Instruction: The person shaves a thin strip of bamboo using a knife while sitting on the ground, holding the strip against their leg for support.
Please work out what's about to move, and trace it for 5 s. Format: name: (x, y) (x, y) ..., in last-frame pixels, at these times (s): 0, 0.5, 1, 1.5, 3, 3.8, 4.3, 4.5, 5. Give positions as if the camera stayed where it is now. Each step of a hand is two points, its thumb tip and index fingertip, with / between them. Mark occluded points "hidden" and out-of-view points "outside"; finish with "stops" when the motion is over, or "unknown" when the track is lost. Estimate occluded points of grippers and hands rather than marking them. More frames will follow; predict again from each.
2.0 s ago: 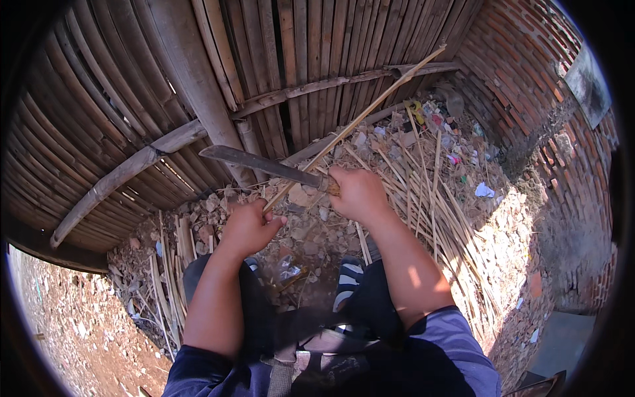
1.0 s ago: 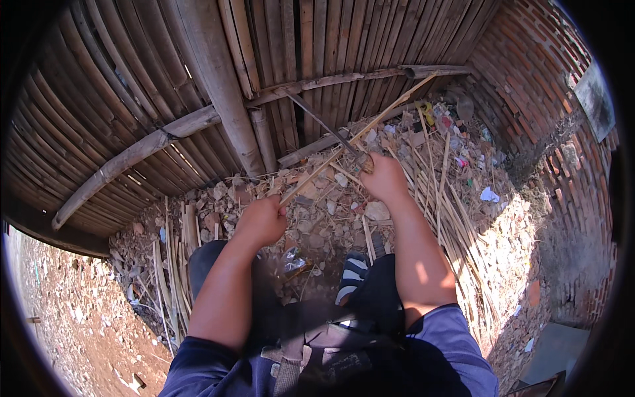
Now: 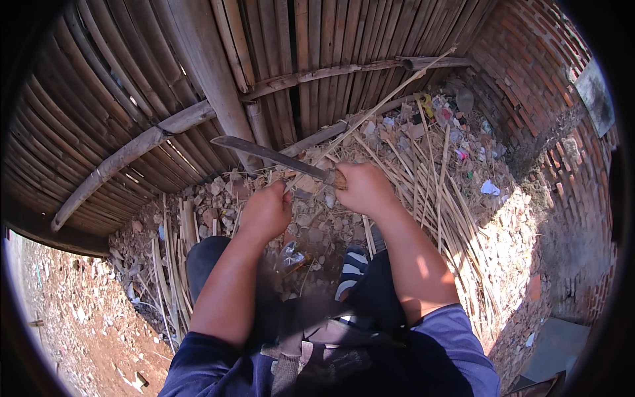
long knife with wooden handle: (286, 161) (290, 176) (309, 148) (331, 124) (304, 152) (398, 106) (338, 125) (314, 139) (311, 148)
long pale bamboo strip: (363, 120) (356, 139) (366, 128) (368, 117) (365, 118) (367, 125) (370, 115) (367, 103) (370, 122)
left hand: (286, 198)/(281, 197) (288, 201)/(283, 200) (285, 203)/(281, 201) (281, 197)/(275, 196) (290, 190)/(270, 197) (287, 203)/(267, 204) (298, 202)/(277, 205) (301, 202)/(282, 206) (302, 208)/(280, 208)
right hand: (342, 190)/(341, 177) (345, 191)/(347, 178) (359, 184)/(360, 171) (368, 172)/(372, 159) (352, 174)/(360, 163) (401, 153)/(406, 143) (372, 171)/(372, 156) (359, 175)/(362, 158) (361, 178)/(363, 165)

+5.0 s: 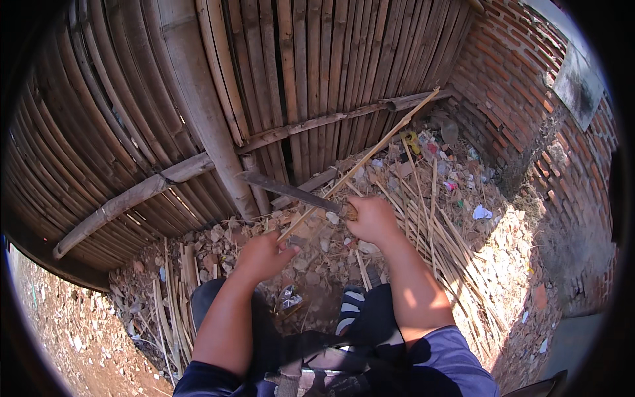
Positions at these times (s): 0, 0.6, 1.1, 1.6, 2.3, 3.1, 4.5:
long knife with wooden handle: (303, 196) (303, 198) (329, 183) (346, 169) (296, 213) (294, 198) (339, 160)
long pale bamboo strip: (355, 168) (356, 171) (357, 181) (357, 184) (354, 184) (340, 172) (341, 177)
right hand: (351, 220)/(352, 208) (352, 220)/(353, 208) (364, 215)/(366, 204) (368, 208)/(374, 194) (348, 228)/(351, 218) (342, 227)/(341, 215) (359, 201)/(363, 190)

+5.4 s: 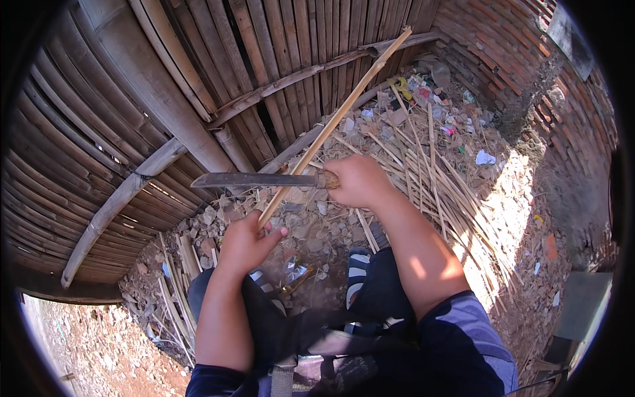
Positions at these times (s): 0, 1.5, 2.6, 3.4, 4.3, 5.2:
long knife with wooden handle: (273, 180) (284, 140) (316, 116) (271, 182) (293, 143) (273, 166)
left hand: (286, 232)/(261, 231) (291, 229)/(269, 229) (288, 235)/(266, 232) (293, 231)/(272, 231) (291, 227)/(267, 226) (293, 221)/(271, 214)
right hand: (335, 187)/(334, 177) (337, 178)/(336, 163) (352, 160)/(355, 146) (332, 186)/(331, 173) (345, 174)/(348, 164) (328, 188)/(328, 173)

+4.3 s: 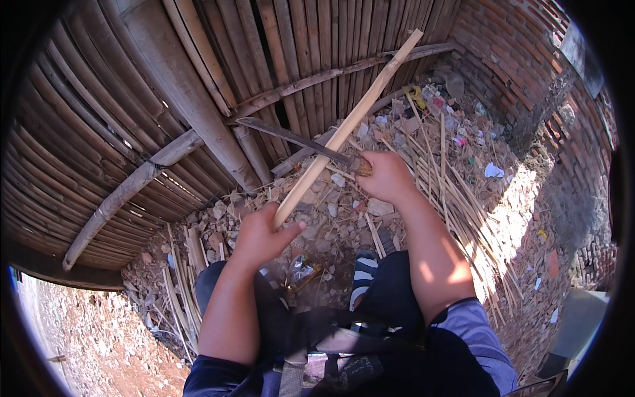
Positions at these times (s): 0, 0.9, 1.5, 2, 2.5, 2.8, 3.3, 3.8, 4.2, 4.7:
long knife with wooden handle: (310, 144) (289, 165) (340, 110) (328, 119) (286, 174) (300, 147) (324, 130) (292, 166) (302, 153) (319, 137)
long pale bamboo strip: (346, 129) (342, 120) (331, 116) (340, 129) (343, 130) (344, 126) (348, 139) (347, 141) stops
left hand: (303, 226)/(279, 224) (306, 219)/(284, 212) (303, 220)/(282, 216) (304, 228)/(281, 218) (304, 226)/(282, 216) (305, 226)/(282, 215) (304, 230)/(283, 220) stops
right hand: (359, 178)/(362, 167) (342, 189)/(342, 175) (363, 157)/(371, 146) (359, 163)/(363, 150) (342, 192)/(344, 180) (352, 180)/(353, 167) (361, 169)/(363, 159) (347, 187)/(344, 173) (352, 182)/(350, 168) (355, 177)/(356, 166)

